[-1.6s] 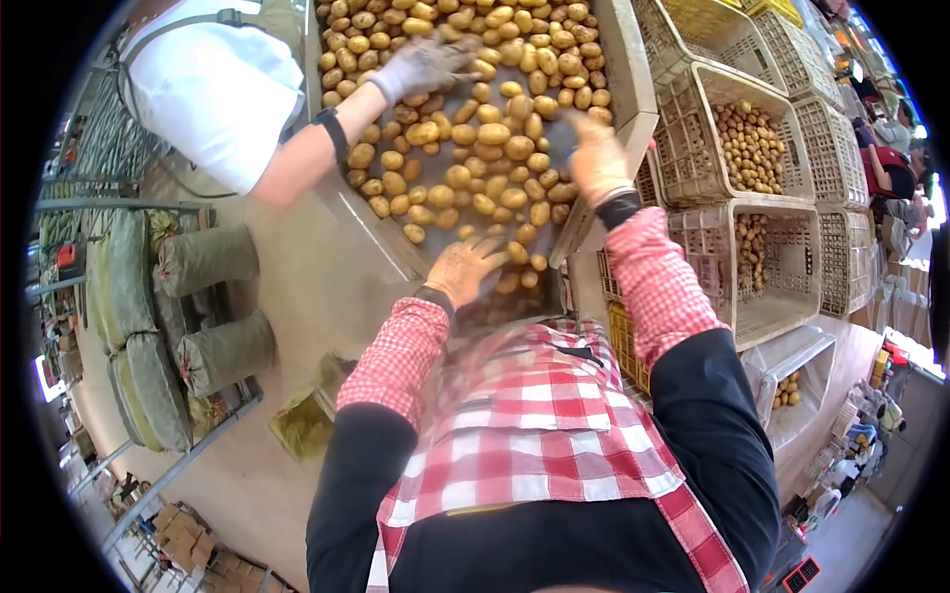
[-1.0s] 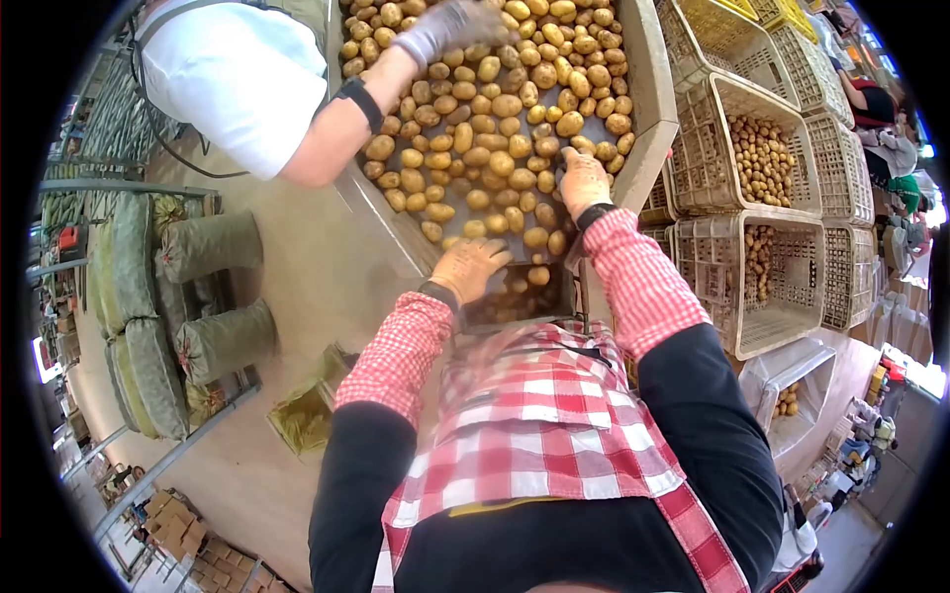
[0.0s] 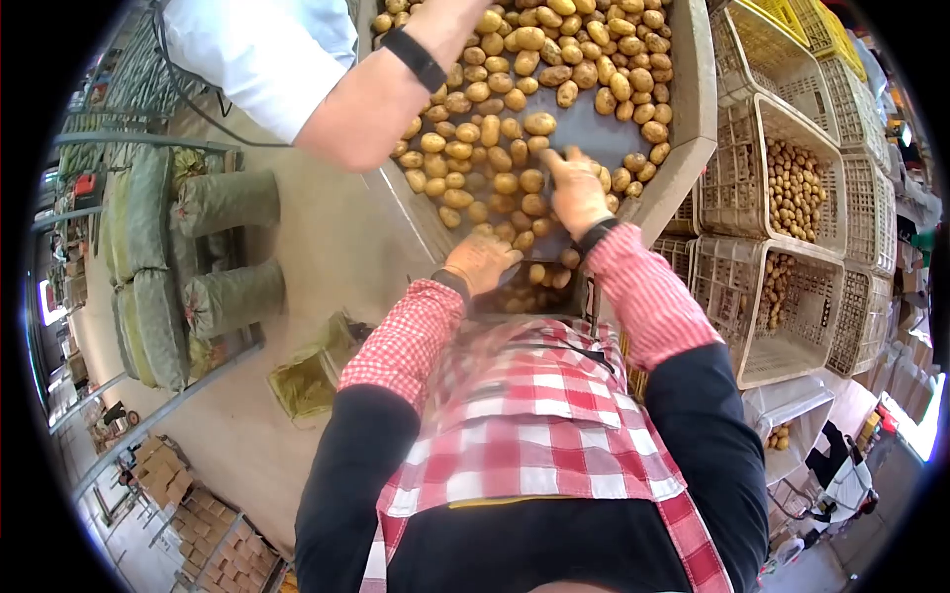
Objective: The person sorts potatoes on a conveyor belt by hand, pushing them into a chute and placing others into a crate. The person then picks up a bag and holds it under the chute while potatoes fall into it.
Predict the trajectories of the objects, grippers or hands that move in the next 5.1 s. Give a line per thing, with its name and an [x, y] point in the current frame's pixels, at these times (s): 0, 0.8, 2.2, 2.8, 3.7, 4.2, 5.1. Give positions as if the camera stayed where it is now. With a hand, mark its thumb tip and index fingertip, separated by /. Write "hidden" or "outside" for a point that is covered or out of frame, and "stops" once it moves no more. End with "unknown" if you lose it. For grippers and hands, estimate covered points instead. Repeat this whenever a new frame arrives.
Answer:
green woven sack on a metal stand: [303, 387] [303, 387] [303, 387] [303, 387] [306, 401] [343, 427] [464, 431]
left hand: [512, 264]/[513, 254] [502, 267]/[508, 262] [500, 251]/[520, 222] [491, 280]/[505, 250] [364, 394]/[341, 394] [401, 421]/[402, 420] [521, 424]/[522, 423]
right hand: [567, 182]/[542, 154] [484, 200]/[471, 183] [572, 222]/[555, 197] [548, 257]/[522, 232] [506, 255]/[488, 247] stops

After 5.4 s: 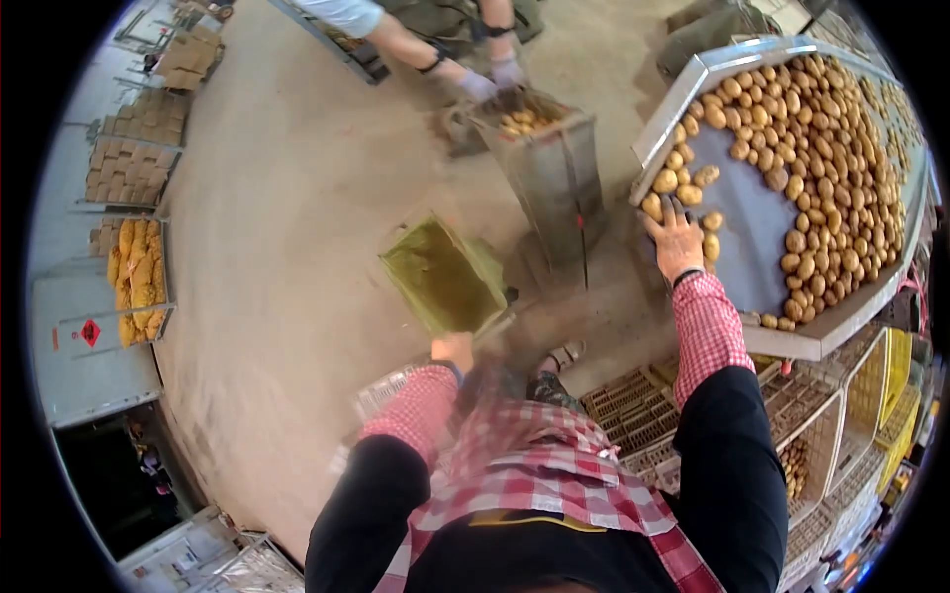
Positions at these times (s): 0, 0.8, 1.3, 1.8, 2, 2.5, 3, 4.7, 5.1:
green woven sack on a metal stand: [444, 277] [597, 287] [609, 269] [629, 273] [605, 277] [596, 281] [629, 271] stops
left hand: [465, 345]/[465, 343] [610, 367]/[611, 362] [626, 342]/[634, 335] [654, 216]/[677, 233] [655, 214]/[676, 232] [653, 221]/[674, 235] [656, 220]/[672, 232] [642, 231]/[647, 237] [701, 209]/[711, 214]
right hand: [658, 233]/[642, 212] [658, 235]/[643, 216] [650, 235]/[644, 216] [658, 355]/[672, 346] [624, 351]/[637, 354] [623, 348]/[621, 356] [645, 345]/[658, 327] [713, 172]/[712, 160] [838, 446]/[845, 454]

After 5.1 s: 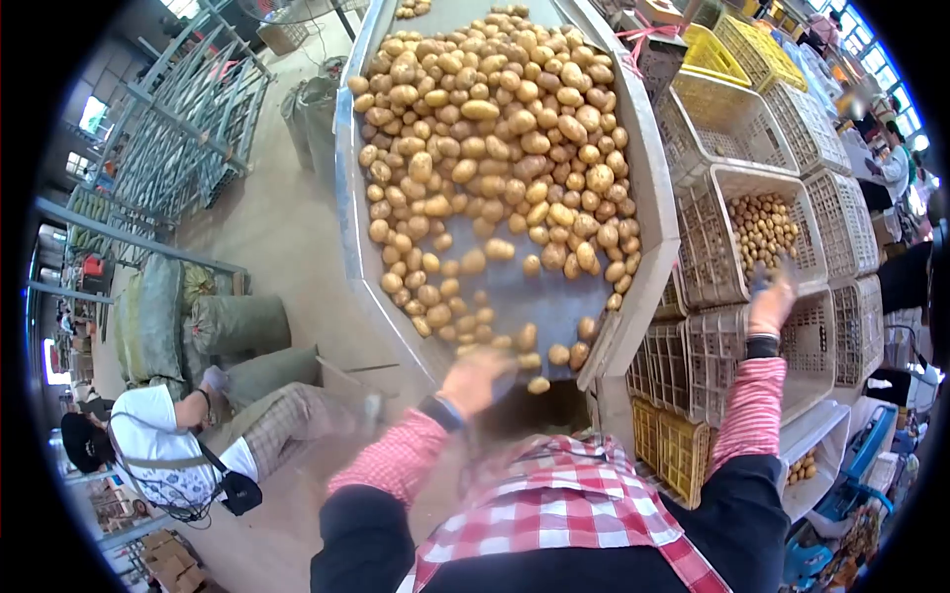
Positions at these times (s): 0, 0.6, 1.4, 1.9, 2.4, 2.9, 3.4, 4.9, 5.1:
left hand: [502, 368]/[508, 355] [454, 236]/[435, 224] [523, 387]/[514, 363] [423, 160]/[396, 141] [462, 128]/[445, 111] [505, 226]/[490, 202] [508, 325]/[499, 298] [437, 154]/[428, 135] [461, 196]/[457, 179]
right hand: [763, 259]/[775, 244] [556, 201]/[559, 168] [547, 386]/[534, 367] [609, 132]/[606, 114] [557, 117]/[560, 99] [533, 236]/[540, 204] [530, 339]/[522, 308] [516, 168]/[515, 149] [509, 220]/[513, 202]

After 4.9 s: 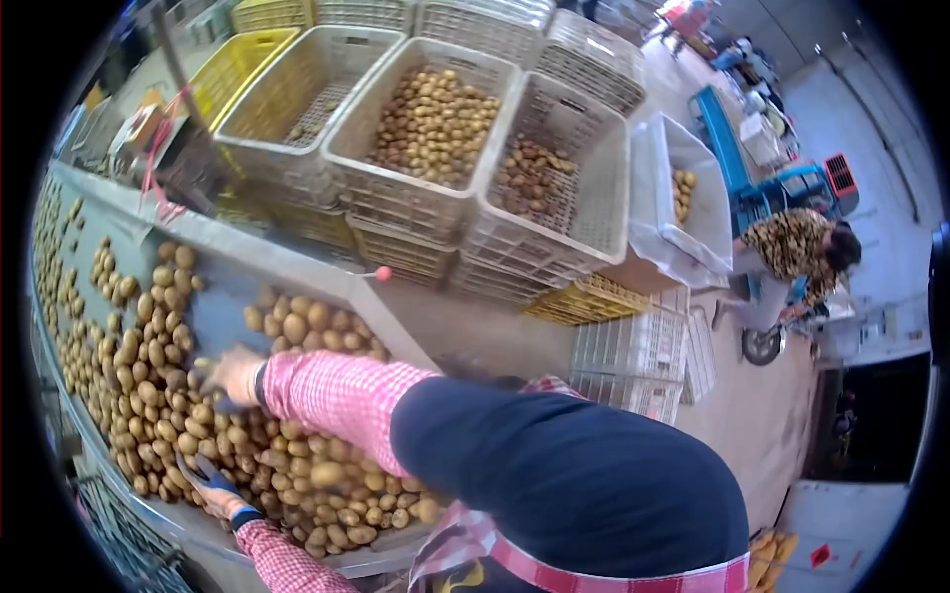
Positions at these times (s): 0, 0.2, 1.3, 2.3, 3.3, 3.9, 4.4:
left hand: [196, 457]/[178, 453] [238, 461]/[223, 452] [394, 471]/[372, 459] [397, 484]/[364, 486] [216, 490]/[196, 481] [345, 467]/[316, 467] [437, 480]/[400, 479]
right hand: [222, 407]/[206, 391] [268, 441]/[254, 421] [428, 489]/[408, 468] [431, 472]/[405, 452] [214, 357]/[190, 327] [336, 446]/[310, 455] [437, 462]/[403, 464]

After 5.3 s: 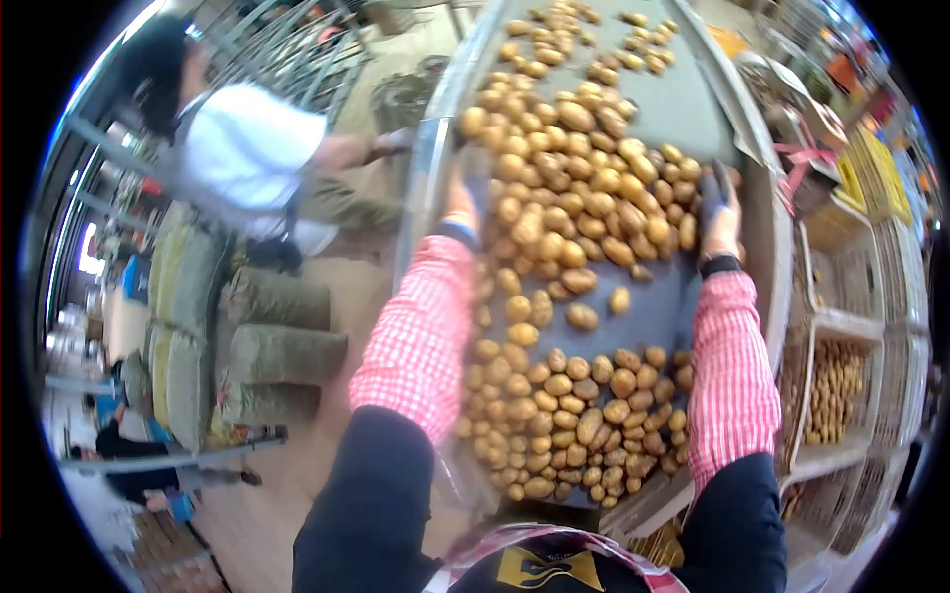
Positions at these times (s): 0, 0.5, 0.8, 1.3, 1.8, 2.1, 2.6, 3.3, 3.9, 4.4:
left hand: [463, 164]/[471, 143] [513, 201]/[510, 198] [516, 290]/[507, 275] [532, 390]/[530, 368] [554, 477]/[555, 451] [526, 400]/[519, 379] [504, 331]/[492, 306] [538, 468]/[546, 452] [517, 496]/[521, 476] [507, 402]/[487, 369]
right hand: [707, 174]/[709, 161] [573, 208]/[574, 192] [555, 284]/[553, 264] [567, 414]/[571, 380] [581, 478]/[575, 461] [646, 434]/[643, 411] [688, 352]/[696, 329] [555, 480]/[566, 447] [592, 517]/[594, 497] [623, 424]/[625, 403]

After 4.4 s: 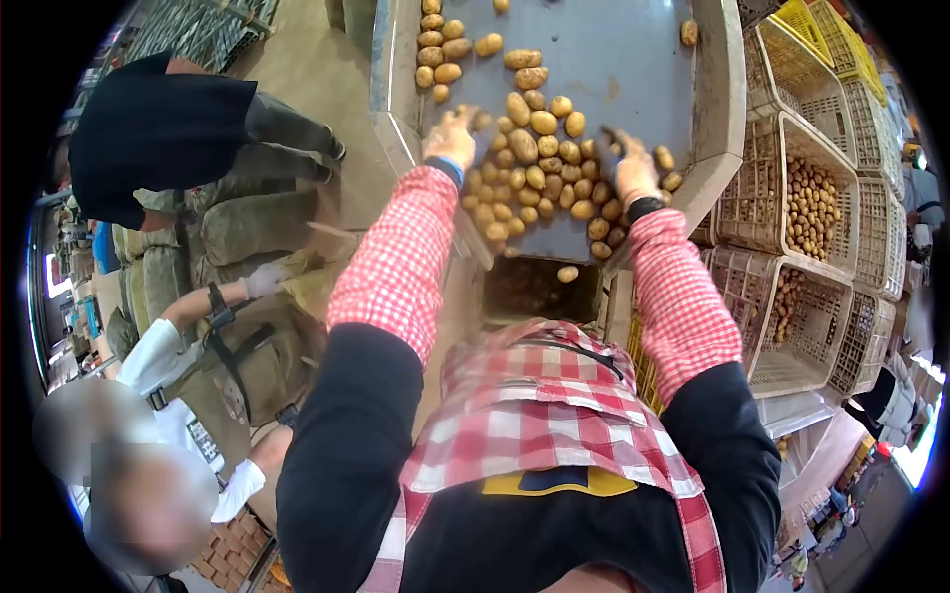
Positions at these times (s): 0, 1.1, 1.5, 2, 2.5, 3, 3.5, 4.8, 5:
left hand: [497, 126]/[475, 109] [494, 141]/[501, 117] [531, 234]/[543, 216] [536, 245]/[548, 225] [533, 254]/[538, 235] [525, 269]/[524, 256] [531, 274]/[543, 259] [537, 256]/[548, 237] [540, 273]/[559, 260]
right hand: [609, 147]/[608, 132] [636, 167]/[625, 137] [577, 223]/[563, 194] [490, 163]/[481, 154] [492, 193]/[495, 183] [519, 203]/[522, 194] [561, 242]/[560, 221] [551, 237]/[553, 214] [609, 236]/[603, 211]

